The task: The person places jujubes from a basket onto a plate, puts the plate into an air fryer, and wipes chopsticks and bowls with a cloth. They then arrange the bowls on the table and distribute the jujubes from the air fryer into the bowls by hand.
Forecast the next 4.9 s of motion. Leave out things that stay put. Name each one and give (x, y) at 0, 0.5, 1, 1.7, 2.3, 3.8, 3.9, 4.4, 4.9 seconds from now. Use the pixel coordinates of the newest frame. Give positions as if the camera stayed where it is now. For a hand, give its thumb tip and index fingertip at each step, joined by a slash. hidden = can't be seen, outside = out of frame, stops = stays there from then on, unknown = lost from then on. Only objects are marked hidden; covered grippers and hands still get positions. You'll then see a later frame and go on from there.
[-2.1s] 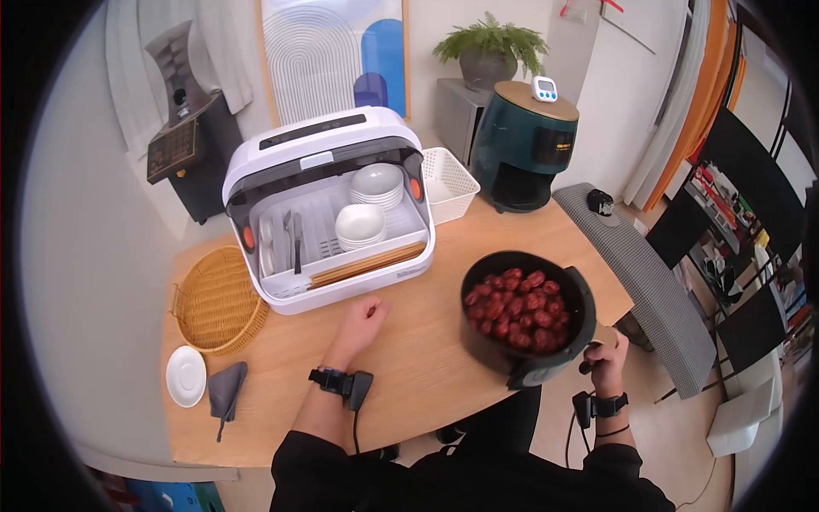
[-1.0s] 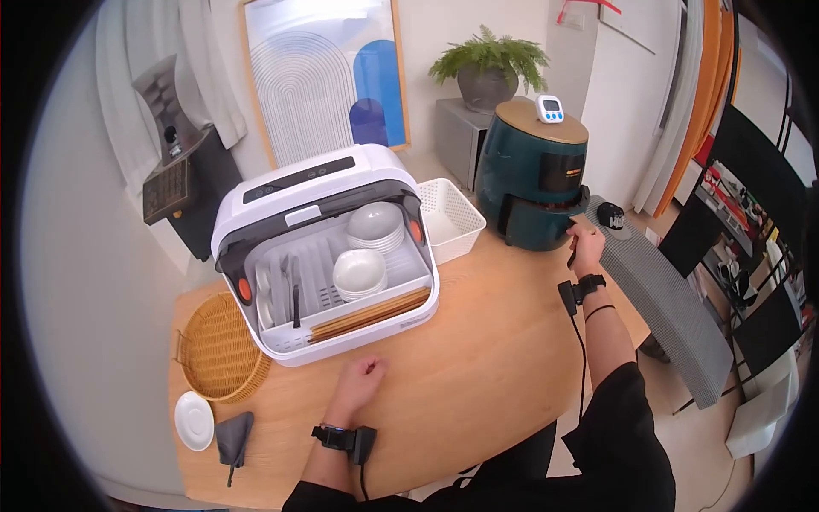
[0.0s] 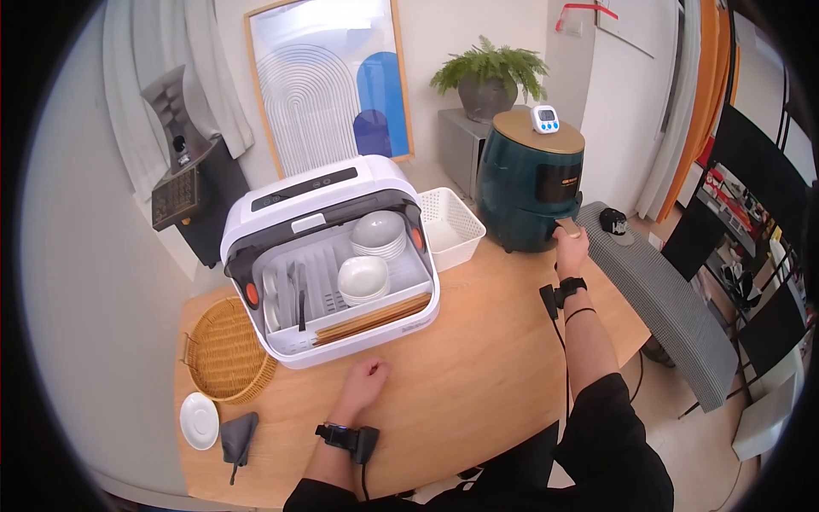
left hand: (389, 365)/(386, 376) (388, 366)/(387, 374) (387, 366)/(385, 374) (387, 361)/(382, 370) (452, 424)/(443, 426) (379, 377)/(371, 382) (373, 373)/(366, 379) (364, 368)/(361, 373) (357, 370)/(359, 372)
right hand: (559, 230)/(568, 228) (562, 233)/(564, 227) (575, 208)/(576, 208) (505, 255)/(502, 237) (377, 509)/(351, 498) (395, 449)/(387, 429) (368, 457)/(360, 436) (346, 479)/(341, 472) (349, 494)/(338, 478)

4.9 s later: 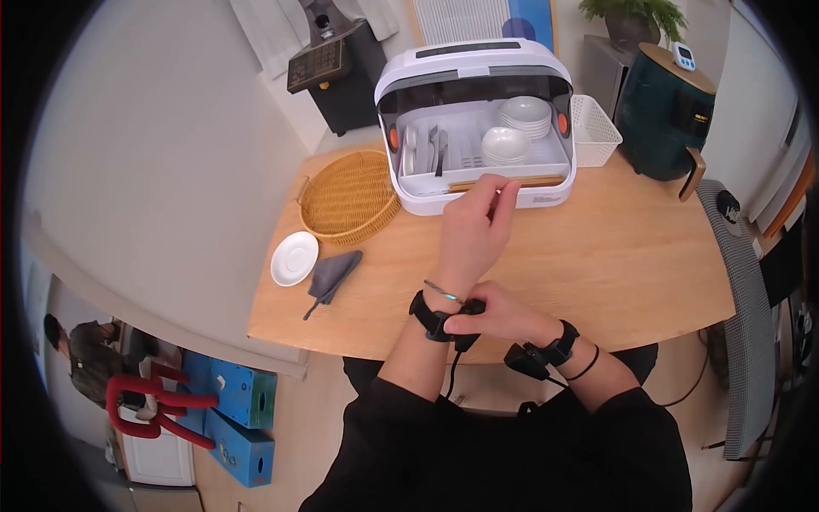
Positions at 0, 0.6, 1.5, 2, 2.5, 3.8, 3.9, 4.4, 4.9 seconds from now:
gray cloth: (333, 274) (333, 274) (333, 274) (338, 270) (342, 266) (361, 266) (374, 266) (552, 197) (573, 188)
left hand: (506, 186)/(505, 193) (460, 156)/(464, 168) (417, 205)/(413, 211) (365, 210)/(351, 210) (339, 272)/(324, 262) (355, 281)/(349, 262) (365, 279)/(362, 260) (543, 224)/(558, 207) (499, 159)/(498, 152)
right hand: (445, 326)/(436, 313) (437, 313)/(431, 302) (495, 233)/(495, 242) (488, 244)/(489, 255) (486, 258)/(478, 265) (532, 216)/(532, 227) (535, 214)/(534, 226) (561, 196)/(536, 194) (576, 182)/(567, 186)

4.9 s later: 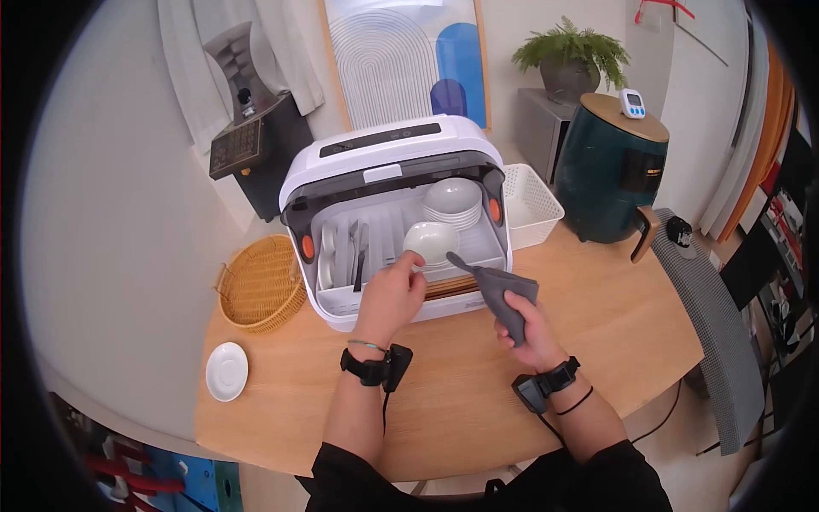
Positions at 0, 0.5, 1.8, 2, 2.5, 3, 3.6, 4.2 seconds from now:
gray cloth: (507, 296) (544, 272) (554, 279) (553, 278) (537, 280) (531, 285) (578, 268) (577, 264)
stack of white bowls: (431, 244) (433, 243) (429, 241) (414, 240) (283, 406) (259, 405) stops
left hand: (419, 275)/(418, 265) (421, 247)/(399, 239) (420, 235)/(402, 232) (403, 233)/(388, 233) (273, 401)/(272, 396) (240, 394)/(223, 384) (441, 205)/(419, 216) (440, 222)/(435, 213)
right hand: (511, 291)/(501, 295) (544, 269)/(536, 277) (546, 271)/(538, 279) (544, 273)/(537, 279) (535, 274)/(530, 284) (534, 278)/(526, 291) (576, 265)/(566, 278) (572, 261)/(563, 277)

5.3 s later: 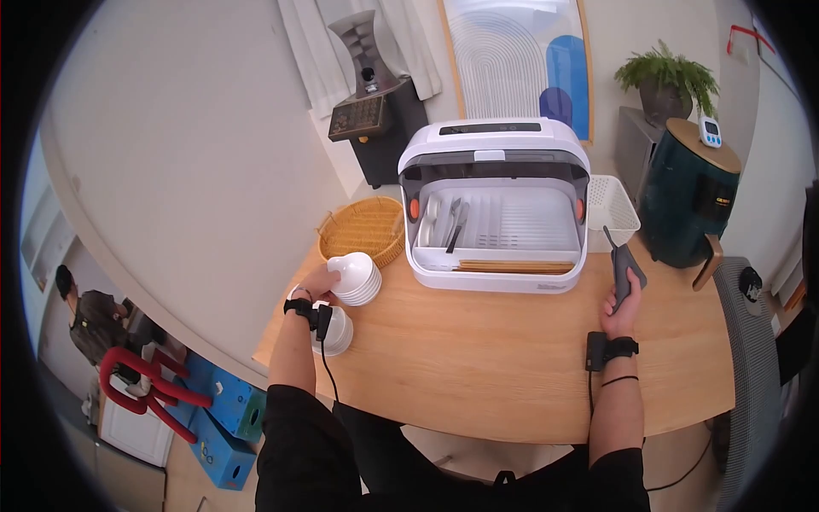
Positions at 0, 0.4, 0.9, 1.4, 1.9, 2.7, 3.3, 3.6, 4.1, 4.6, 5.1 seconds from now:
gray cloth: (624, 270) (627, 271) (628, 271) (628, 273) (621, 264) (598, 269) (619, 267) (620, 268) (585, 273) (544, 299) (566, 285)
wooden chopstick: hidden hidden hidden hidden hidden (552, 290) (583, 321) (591, 314) (597, 293) (539, 301) (531, 305)
left hand: (337, 277)/(342, 274) (333, 278)/(324, 266) (331, 271)/(322, 258) (514, 266)/(514, 259) (509, 265)/(506, 264) (548, 293)/(551, 289) (559, 337)/(566, 328) (567, 324)/(567, 314) (565, 322)/(560, 321) (521, 280)/(520, 270) (526, 297)/(529, 287)
right hand: (632, 269)/(621, 281) (632, 269)/(623, 279) (632, 268)/(625, 272) (632, 272)/(624, 278) (626, 262)/(619, 271) (610, 265)/(593, 272) (632, 266)/(606, 274) (631, 267)/(609, 270) (594, 271)/(582, 272) (543, 313)/(548, 289) (568, 299)/(576, 276)

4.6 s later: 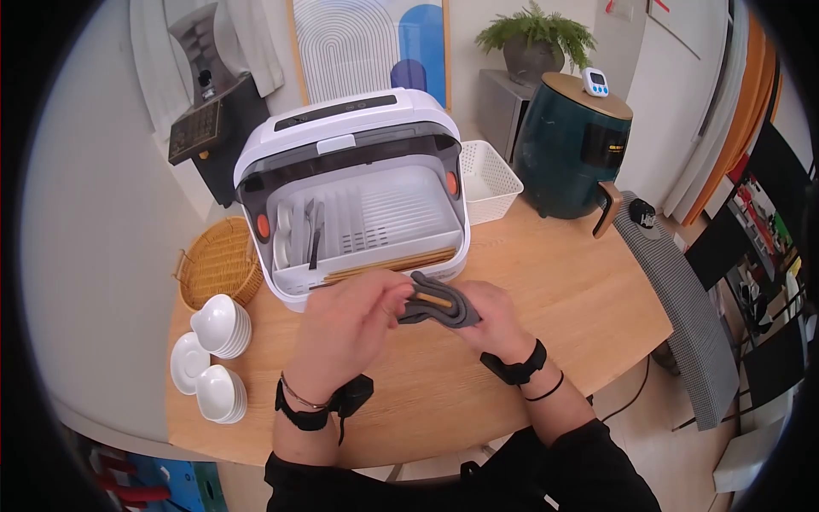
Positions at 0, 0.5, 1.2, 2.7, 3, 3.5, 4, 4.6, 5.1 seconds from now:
gray cloth: (439, 302) (460, 279) (571, 236) (552, 236) (522, 243) (526, 241) (542, 235) (575, 239) (487, 258)
wooden chopstick: (431, 300) (426, 307) hidden (501, 198) stops
wooden chopstick: hidden hidden hidden hidden hidden (398, 249) (468, 280) (503, 279) (514, 239)
wooden chopstick: hidden hidden hidden hidden hidden (403, 250) (472, 284) (508, 287) (527, 293)
left hand: (408, 300)/(403, 286) (422, 319)/(421, 307) (501, 203)/(500, 203) (381, 264)/(378, 261) (368, 272)/(360, 275) (355, 266)/(356, 263) (422, 302)/(420, 303) (454, 315)/(451, 320) (476, 317)/(467, 306)
right hand: (443, 318)/(441, 289) (467, 293)/(471, 266) (577, 228)/(570, 232) (563, 231)/(549, 235) (530, 236)/(518, 242) (535, 231)/(517, 242) (555, 230)/(528, 238) (590, 237)/(564, 252) (486, 257)/(484, 253)

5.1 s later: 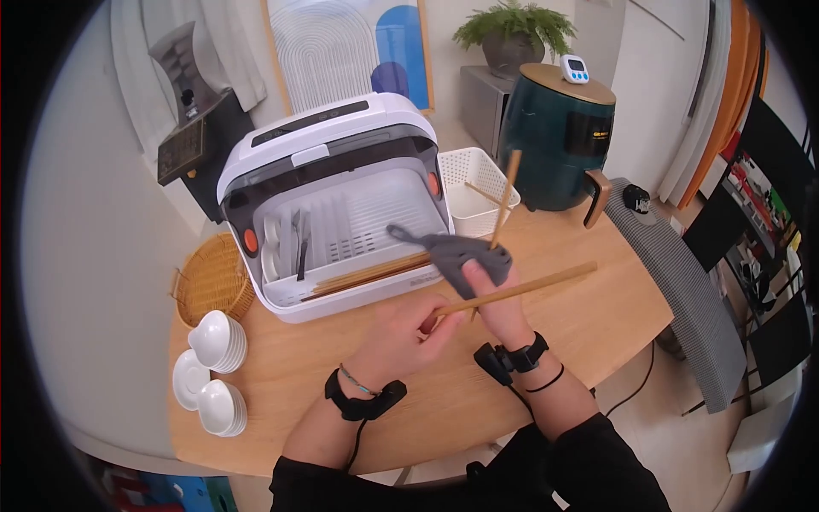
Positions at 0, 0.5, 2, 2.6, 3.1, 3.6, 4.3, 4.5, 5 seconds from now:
gray cloth: (467, 259) (466, 255) (524, 230) (518, 230) (488, 248) (476, 254) (435, 316) (454, 269) (517, 260)
wooden chopstick: (495, 237) (318, 264) (465, 203) stops
wooden chopstick: (509, 292) (197, 232) (406, 224) (476, 288) (489, 270) (479, 279) (418, 304) (287, 268) (397, 255)
left hand: (459, 319)/(449, 308) (283, 254)/(303, 254) (396, 273)/(399, 271) (440, 323)/(441, 322) (430, 325)/(419, 321) (124, 297)/(106, 285) (396, 284)/(393, 288) (171, 265)/(198, 256) (334, 235)/(352, 242)
right hand: (465, 257)/(464, 253) (468, 254)/(466, 242) (543, 224)/(511, 218) (541, 229)/(502, 237) (498, 242)/(476, 240) (484, 248)/(467, 253) (414, 332)/(413, 299) (456, 268)/(454, 265) (552, 255)/(493, 261)

